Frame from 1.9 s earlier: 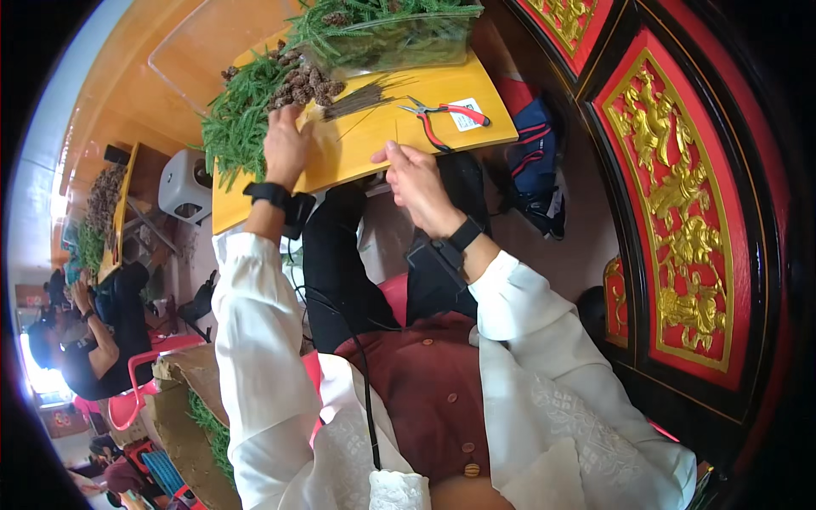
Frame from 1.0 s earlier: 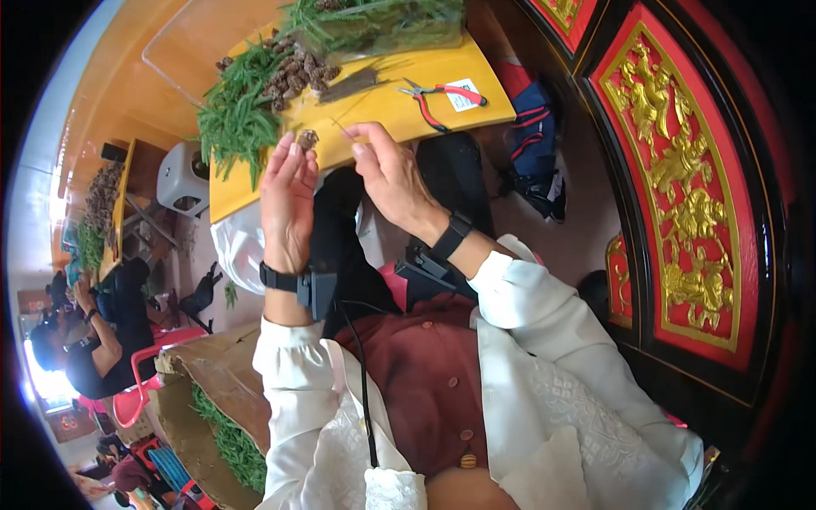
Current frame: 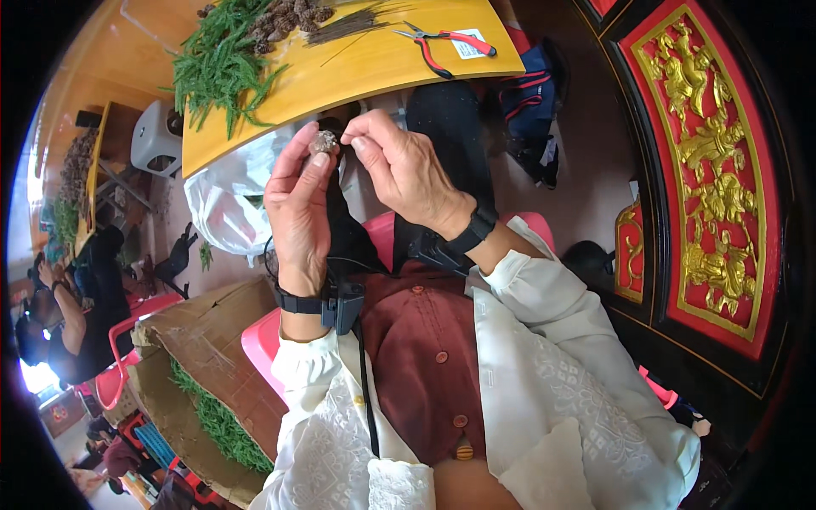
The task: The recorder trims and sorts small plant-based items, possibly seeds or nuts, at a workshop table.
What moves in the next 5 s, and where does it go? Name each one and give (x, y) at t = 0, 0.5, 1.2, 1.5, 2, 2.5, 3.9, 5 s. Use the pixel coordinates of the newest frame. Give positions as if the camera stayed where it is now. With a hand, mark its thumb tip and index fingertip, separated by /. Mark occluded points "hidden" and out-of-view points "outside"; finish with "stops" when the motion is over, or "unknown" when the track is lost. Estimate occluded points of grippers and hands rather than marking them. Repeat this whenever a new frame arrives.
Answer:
small brown pine cone: (325, 143) (326, 139) (317, 147) (324, 145) (341, 147) (345, 143) (339, 156) (341, 155)
thin brown wire: (339, 142) (344, 146) (338, 149) (344, 145) (357, 141) (361, 143) (349, 151) (351, 151)
left hand: (320, 156)/(310, 125) (332, 153)/(306, 124) (326, 161)/(299, 136) (333, 160)/(305, 135) (346, 160)/(323, 133) (342, 157)/(329, 128) (317, 161)/(323, 145) (321, 165)/(322, 148)
right hand: (356, 142)/(354, 136) (365, 150)/(364, 145) (360, 154)/(359, 148) (366, 151)/(363, 145) (372, 147)/(370, 137) (374, 147)/(375, 141) (362, 153)/(363, 146) (362, 153)/(363, 147)

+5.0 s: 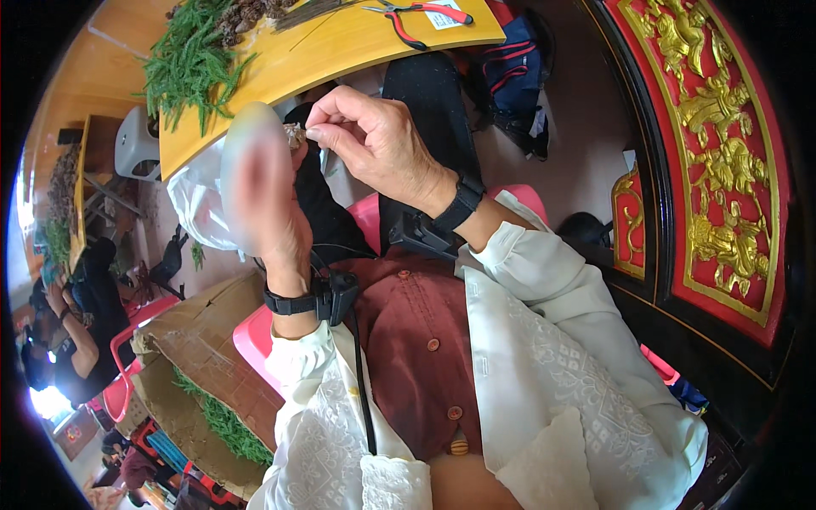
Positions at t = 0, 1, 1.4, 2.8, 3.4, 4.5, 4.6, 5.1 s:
small brown pine cone: (293, 135) (300, 140) (297, 148) (296, 162) (298, 186) (322, 177) (319, 178) (299, 181)
thin brown wire: (303, 130) (310, 135) (309, 136) (306, 151) (306, 163) (305, 146) (302, 146) (288, 147)
left hand: (271, 149)/(272, 130) (283, 154)/(276, 137) (278, 157)/(278, 138) (268, 157)/(283, 146) (271, 173)/(287, 170) (309, 162)/(316, 159) (306, 164)/(312, 159) (281, 165)/(287, 161)
right hand: (316, 131)/(317, 124) (325, 131)/(323, 123) (320, 132)/(318, 127) (319, 142)/(319, 135) (324, 152)/(318, 144) (308, 155)/(308, 145) (306, 150)/(307, 143) (309, 152)/(300, 149)

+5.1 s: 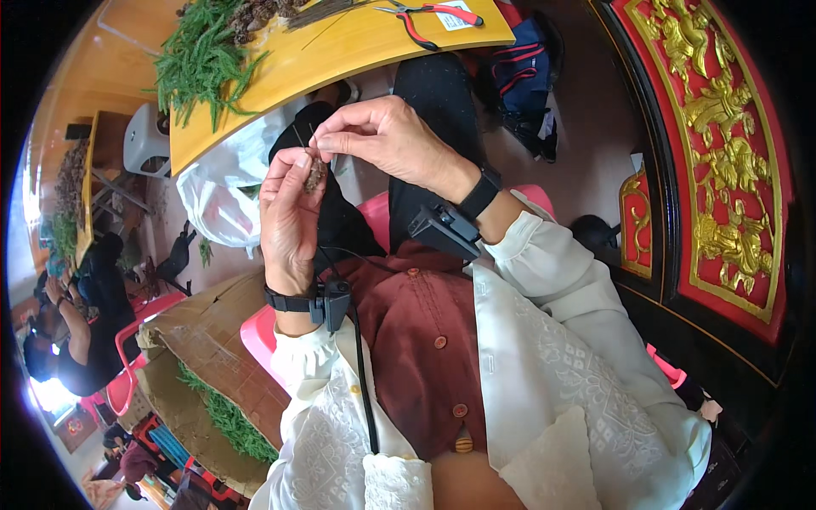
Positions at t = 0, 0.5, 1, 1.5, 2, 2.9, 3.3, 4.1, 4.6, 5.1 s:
small brown pine cone: (314, 173) (329, 174) (310, 175) (306, 187) (316, 189) (309, 188) (313, 196) (301, 171) (274, 196) (275, 179)
thin brown wire: (303, 140) (317, 136) (312, 148) (314, 163) (321, 171) (311, 158) (317, 167) (290, 145) (263, 160) (266, 142)
left hand: (296, 158)/(302, 154) (326, 153)/(340, 156) (305, 152)/(318, 168) (303, 165)/(319, 176) (312, 172)/(331, 180) (300, 169)/(325, 184) (307, 173)/(329, 193) (291, 157)/(311, 168) (260, 169)/(279, 185) (257, 165)/(265, 167)
right hand: (324, 145)/(315, 143) (324, 148)/(321, 152) (322, 144)/(325, 146) (326, 162)/(328, 156) (332, 166)/(327, 161) (336, 167)/(320, 161) (337, 176)/(324, 170) (315, 141)/(315, 146) (279, 160)/(278, 167) (270, 143)/(265, 149)

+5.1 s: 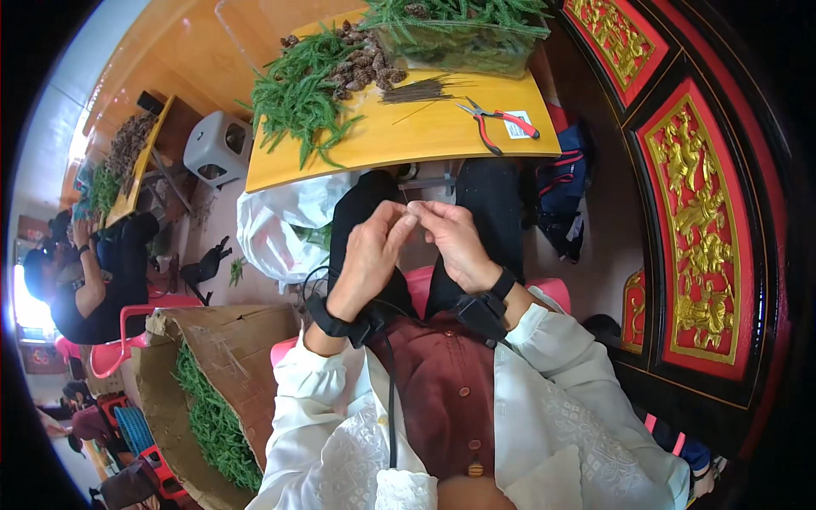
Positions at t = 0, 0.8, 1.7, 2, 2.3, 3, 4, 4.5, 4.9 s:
small brown pine cone: (411, 228) (421, 210) (442, 198) (435, 221) (435, 228) (438, 218) (424, 239) stops
thin brown wire: (410, 202) (424, 184) (448, 170) hidden hidden hidden hidden hidden hidden
green conifer sprig: (324, 136) (313, 106) (367, 179) (386, 192) (394, 203) (397, 201) (390, 207) stops
left hand: (406, 215)/(403, 218) (306, 104)/(317, 107) (356, 202)/(372, 198) (373, 208)/(389, 211) (392, 217)/(404, 220) (408, 218)/(395, 200) (392, 220)/(398, 216) stops
right hand: (415, 205)/(405, 206) (433, 190)/(422, 195) (456, 180)/(439, 178) (441, 200)/(429, 199) (439, 206)/(426, 209) (447, 195)/(430, 198) (423, 222)/(421, 219) stops

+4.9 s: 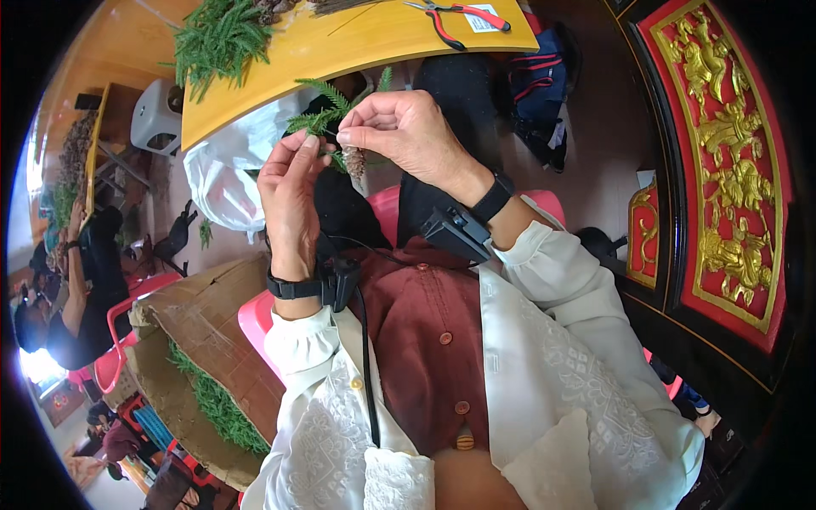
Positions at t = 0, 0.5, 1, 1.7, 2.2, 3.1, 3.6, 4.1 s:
small brown pine cone: (353, 158) (358, 158) (345, 171) (331, 178) hidden hidden hidden hidden
green conifer sprig: (329, 122) (339, 134) (319, 145) (322, 138) (272, 140) (242, 203) (261, 210) (286, 224)
left hand: (307, 140)/(310, 133) (311, 143)/(322, 136) (291, 147)/(299, 137) (307, 157)/(310, 150) (271, 171)/(258, 164) (232, 234)/(234, 230) (256, 219)/(250, 214) (268, 217)/(268, 212)
right hand: (346, 135)/(344, 133) (347, 135)/(348, 133) (330, 151)/(342, 148) (330, 166)/(337, 143) (293, 174)/(295, 145) (255, 242)/(243, 232) (257, 228)/(242, 191) (274, 213)/(273, 202)

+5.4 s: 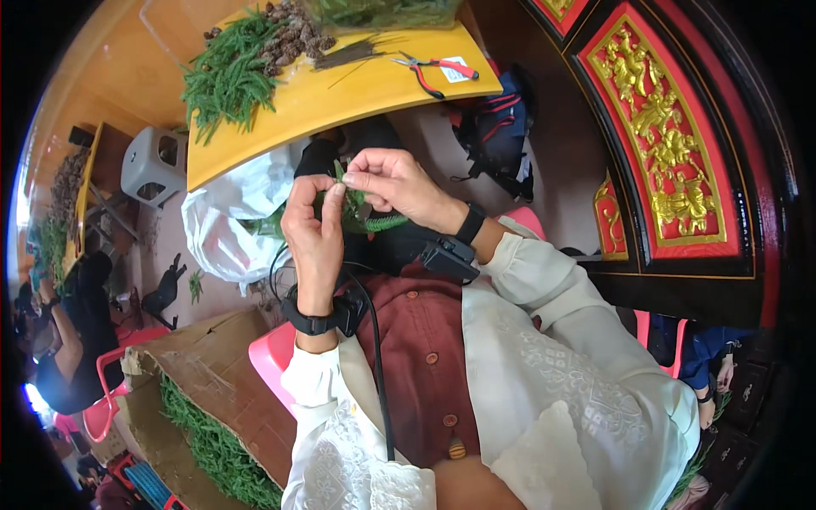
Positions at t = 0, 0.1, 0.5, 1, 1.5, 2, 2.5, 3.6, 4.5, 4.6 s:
small brown pine cone: hidden hidden hidden (348, 208) (348, 219) (331, 232) hidden hidden (344, 224) (340, 226)
thin brown wire: hidden hidden hidden (332, 173) (336, 182) (320, 188) (331, 202) (345, 184) (339, 187) (341, 190)
green conifer sprig: (357, 208) (355, 211) (368, 206) (373, 215) (359, 231) (338, 248) (336, 274) (369, 233) (363, 239) (353, 248)
red-handled pliers: (431, 71) (431, 71) (431, 71) (431, 71) (423, 72) (411, 81) (372, 189) (374, 181) stops
left hand: (337, 187)/(332, 191) (335, 187)/(330, 191) (347, 181)/(346, 182) (338, 184)/(343, 188) (335, 192)/(342, 197) (316, 202)/(326, 206) (317, 221)/(333, 229) (347, 189)/(349, 194) (338, 192)/(341, 194) (339, 193)/(345, 197)
right hand: (346, 180)/(341, 182) (344, 179)/(340, 179) (359, 177)/(356, 183) (384, 149)/(384, 151) (433, 95)/(437, 69) (403, 103)/(420, 90) (385, 204)/(363, 188) (401, 194)/(391, 180) (396, 196)/(381, 180) (396, 196)/(378, 178)

